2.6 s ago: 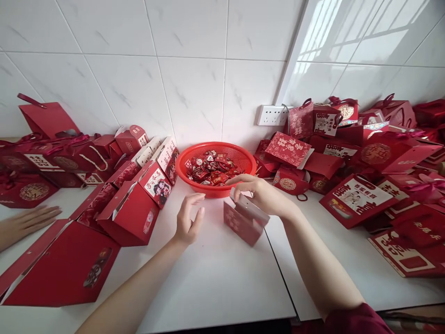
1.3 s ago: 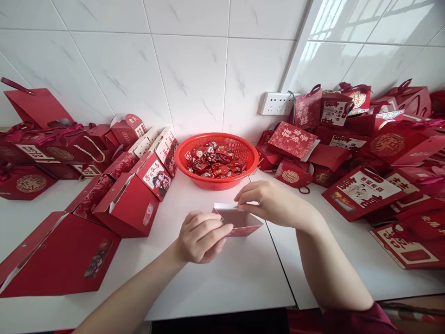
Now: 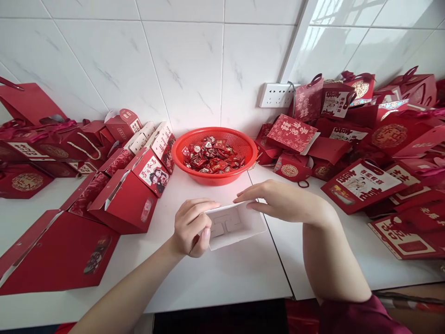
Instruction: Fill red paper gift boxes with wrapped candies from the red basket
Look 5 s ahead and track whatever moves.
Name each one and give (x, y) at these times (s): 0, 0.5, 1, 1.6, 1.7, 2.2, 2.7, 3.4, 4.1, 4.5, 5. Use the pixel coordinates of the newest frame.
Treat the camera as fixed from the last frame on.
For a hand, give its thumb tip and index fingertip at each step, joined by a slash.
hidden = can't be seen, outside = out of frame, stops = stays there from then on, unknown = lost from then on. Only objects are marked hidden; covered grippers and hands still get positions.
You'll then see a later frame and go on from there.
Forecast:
red floral paper gift box: (235, 225) (215, 218) (214, 220) (212, 219) (213, 219) (216, 222) (226, 232) (226, 229) (216, 217) (215, 216) (219, 219)
dark red wrapped candy: hidden hidden hidden (223, 155) (223, 158) (239, 179) (228, 213) (218, 226) stops
left hand: (207, 229)/(208, 235) (194, 201)/(194, 216) (193, 205)/(194, 218) (193, 204)/(195, 218) (193, 204)/(195, 218) (194, 209)/(197, 223) (200, 227)/(206, 234) (201, 228)/(205, 236) (197, 204)/(201, 216) (196, 204)/(201, 217) (195, 215)/(201, 225)
right hand: (250, 206)/(236, 208) (227, 173)/(230, 185) (224, 162)/(226, 160) (221, 160)/(214, 153) (220, 164)/(210, 151) (240, 182)/(229, 193) (231, 223)/(220, 218) (232, 206)/(226, 209) (224, 166)/(223, 165) (221, 169)/(223, 164) (226, 164)/(218, 157)

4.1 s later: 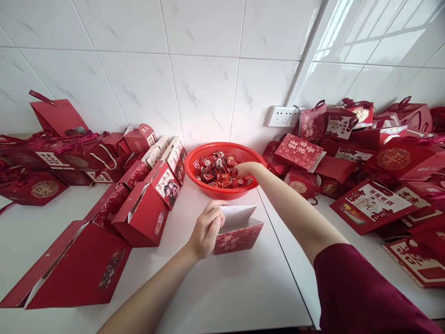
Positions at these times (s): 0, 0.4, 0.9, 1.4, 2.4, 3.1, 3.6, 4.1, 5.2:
red floral paper gift box: (237, 231) (236, 230) (240, 234) (250, 238) (253, 247) (240, 231) (238, 230) (236, 229) (242, 231)
small bright red wrapped candy: hidden hidden (237, 176) (253, 200) (250, 237) hidden hidden hidden hidden
left hand: (218, 217)/(221, 229) (218, 217)/(221, 230) (218, 228)/(222, 239) (222, 239)/(225, 248) (229, 246)/(231, 252) (219, 217)/(222, 228) (219, 219)/(222, 230) (218, 218)/(222, 230) (238, 188)/(239, 177)
right hand: (235, 179)/(235, 178) (232, 181)/(233, 177) (238, 177)/(230, 170) (266, 203)/(256, 186) (261, 222)/(257, 222) (243, 185)/(242, 188) (234, 168)/(236, 166) (236, 170)/(238, 168) (266, 168)/(264, 171)

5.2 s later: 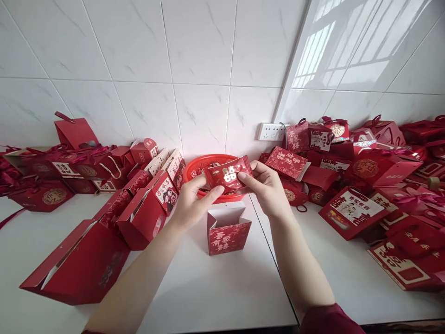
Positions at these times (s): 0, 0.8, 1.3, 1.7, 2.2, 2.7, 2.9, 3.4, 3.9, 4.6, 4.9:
red and white double-happiness candy packets: (228, 174) (226, 178) (226, 178) (220, 177) (221, 178) (221, 179) (222, 184) (218, 173) (224, 176) (244, 193) (234, 198)
left hand: (221, 190)/(225, 183) (221, 190)/(223, 188) (223, 189)/(224, 186) (221, 188)/(222, 183) (222, 188)/(223, 184) (205, 171)/(215, 191) (218, 184)/(220, 191) (218, 181)/(219, 179) (226, 185)/(227, 179) (226, 219)/(226, 213) (225, 228)/(236, 204)
right hand: (242, 174)/(243, 177) (225, 189)/(223, 189) (224, 188)/(223, 189) (225, 192)/(224, 193) (225, 190)/(223, 191) (238, 185)/(229, 179) (240, 182)/(230, 177) (239, 175)/(230, 187) (227, 189)/(223, 186) (246, 186)/(250, 176) (245, 189)/(241, 185)

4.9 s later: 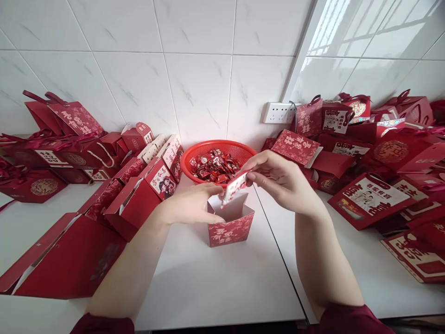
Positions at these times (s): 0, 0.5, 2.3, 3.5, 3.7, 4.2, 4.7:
red floral paper gift box: (230, 224) (230, 225) (222, 218) (112, 286) (115, 273) (107, 259) (107, 259)
red and white double-happiness candy packets: (236, 186) (236, 207) hidden hidden hidden hidden hidden
left hand: (225, 220)/(237, 193) (223, 219)/(232, 201) (218, 205)/(207, 212) (90, 289)/(75, 287) (97, 275)/(82, 279) (176, 275)/(181, 285) (232, 221)/(233, 206)
right hand: (250, 175)/(245, 171) (243, 193)/(227, 202) (223, 202)/(233, 210) (245, 217)/(237, 212) (258, 209)/(249, 204) (310, 175)/(306, 174) unknown

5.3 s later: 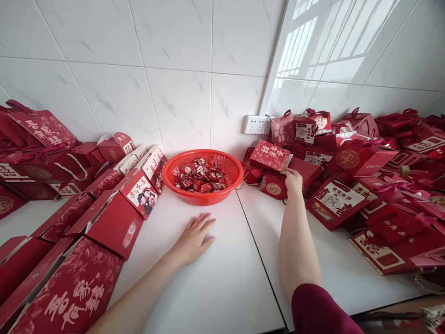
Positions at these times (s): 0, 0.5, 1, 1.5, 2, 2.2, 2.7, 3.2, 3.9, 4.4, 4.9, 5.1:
red floral paper gift box: (271, 157) (286, 180) (208, 233) (206, 239) (205, 239) (206, 242) (214, 243) (207, 233) (208, 226) (213, 233) (210, 238) (209, 236)
left hand: (214, 237)/(217, 220) (209, 230)/(212, 215) (195, 243)/(204, 223) (197, 255)/(205, 229) (190, 226)/(201, 220) (192, 238)/(204, 240) (196, 258)/(195, 261) (191, 228)/(191, 240) (190, 226)/(196, 233) (194, 228)/(202, 233) (194, 238)/(198, 243) (193, 237)/(199, 242)
right hand: (286, 172)/(285, 168) (296, 157)/(293, 153) (229, 208)/(226, 214) (219, 220)/(213, 228) (213, 215)/(214, 222) (216, 216)/(215, 223) (231, 233)/(219, 238) (233, 208)/(229, 213) unknown

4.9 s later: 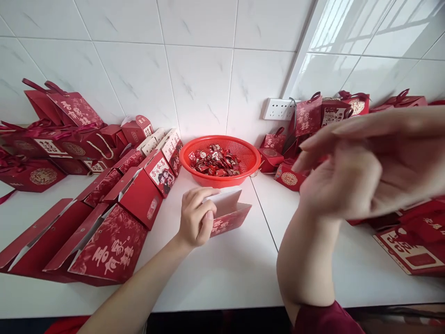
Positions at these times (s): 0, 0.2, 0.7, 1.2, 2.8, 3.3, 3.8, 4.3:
red floral paper gift box: (228, 212) (228, 212) (230, 211) (227, 212) (229, 208) (230, 207) (220, 200) (219, 197)
small white and red wrapped candy: hidden hidden hidden hidden hidden (205, 165) (219, 164) (225, 166)
left hand: (212, 211)/(214, 218) (211, 211)/(215, 217) (212, 224)/(214, 226) (210, 220)/(212, 224) (214, 222)/(224, 213) (214, 223)/(220, 215) (206, 212)/(206, 212) (206, 200)/(209, 196)
right hand: (316, 133)/(291, 132) (241, 144)/(232, 144) (230, 182)/(228, 176) (223, 166)/(228, 173) (205, 177)/(193, 166) (210, 173)/(202, 172) (223, 166)/(216, 158) (227, 168)/(223, 157)

